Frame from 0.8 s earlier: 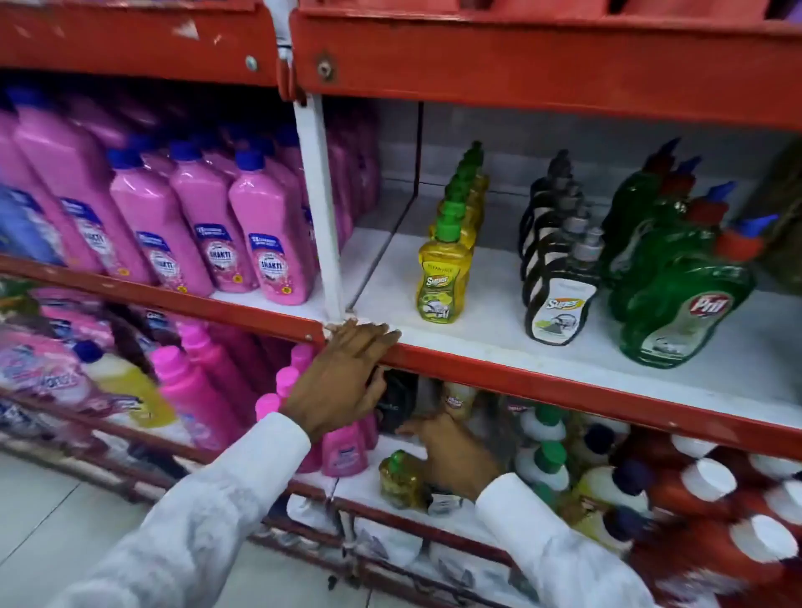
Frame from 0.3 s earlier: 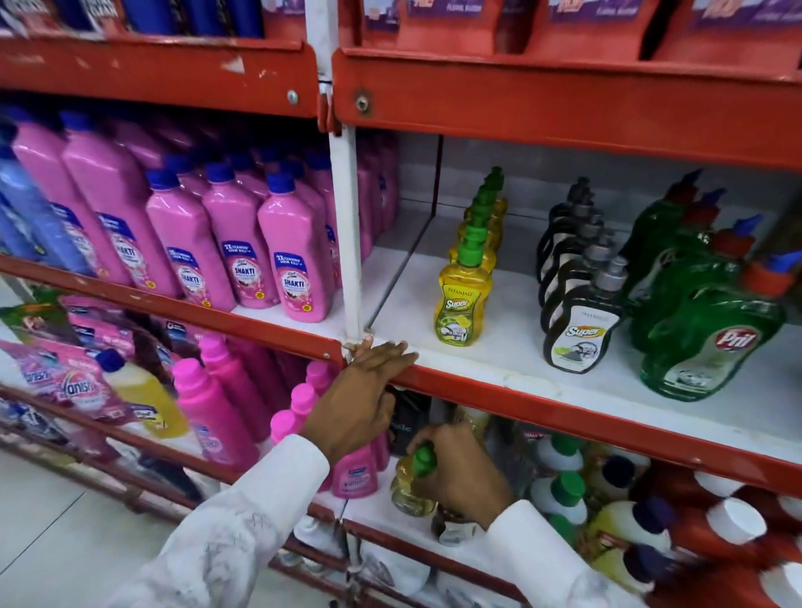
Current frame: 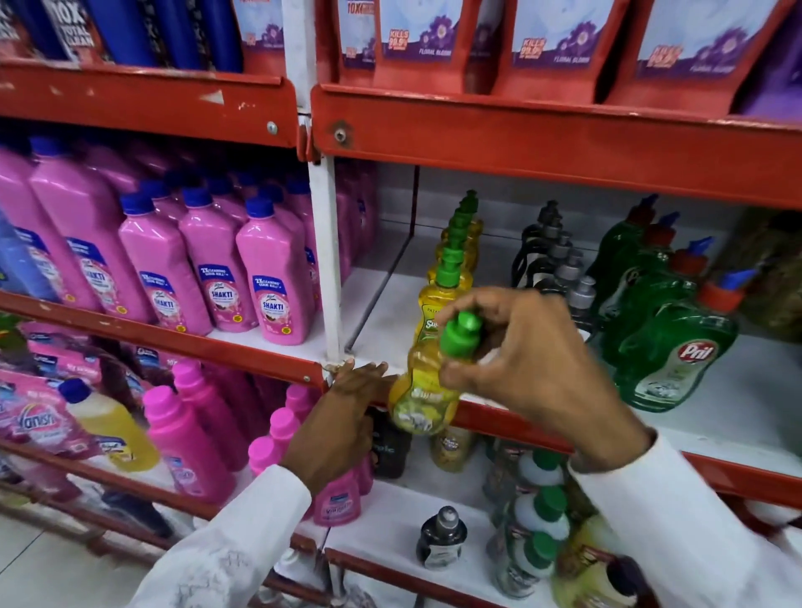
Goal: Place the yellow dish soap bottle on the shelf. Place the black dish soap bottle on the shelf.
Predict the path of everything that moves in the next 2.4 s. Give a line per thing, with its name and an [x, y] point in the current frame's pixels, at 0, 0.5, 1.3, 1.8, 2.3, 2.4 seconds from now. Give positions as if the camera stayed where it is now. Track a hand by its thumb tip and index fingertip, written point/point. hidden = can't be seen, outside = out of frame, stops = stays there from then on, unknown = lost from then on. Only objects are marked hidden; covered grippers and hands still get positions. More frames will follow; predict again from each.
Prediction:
yellow dish soap bottle with green cap: [429, 382] [435, 341] stops
black dish soap bottle with grey cap: [441, 540] [441, 540] [441, 539] [496, 504] [586, 369] [570, 371]
left hand: [356, 423]/[395, 378] [363, 425]/[396, 371] [384, 460]/[393, 378] [455, 439]/[471, 407] [482, 444]/[494, 404] [482, 445]/[493, 405]
right hand: [445, 377]/[439, 329] [431, 323]/[431, 286] [445, 522]/[437, 497] [503, 499]/[500, 465] [567, 343]/[575, 307] [557, 344]/[562, 315]

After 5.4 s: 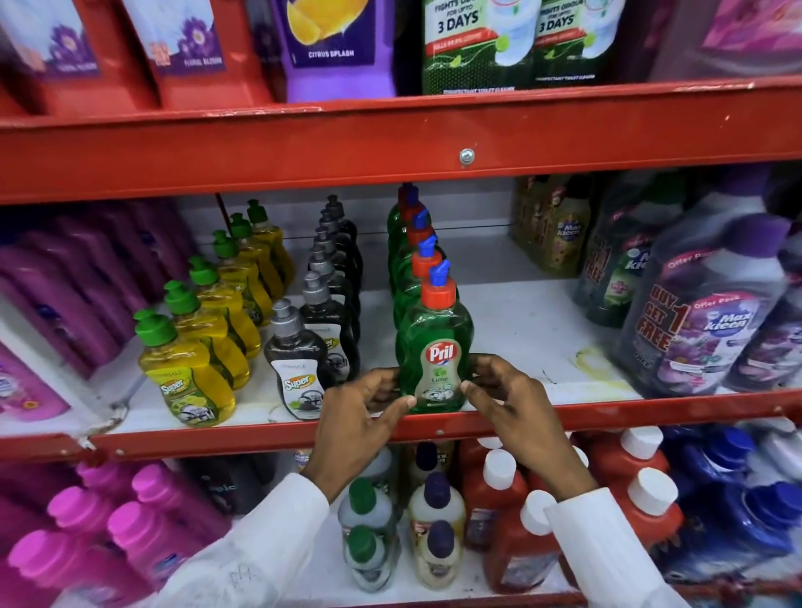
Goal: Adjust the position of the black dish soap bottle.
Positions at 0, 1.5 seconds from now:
black dish soap bottle with grey cap: [298, 367] [323, 371]
left hand: [414, 400]/[408, 369] [305, 404]/[303, 370]
right hand: [466, 385]/[461, 364] [344, 398]/[348, 370]

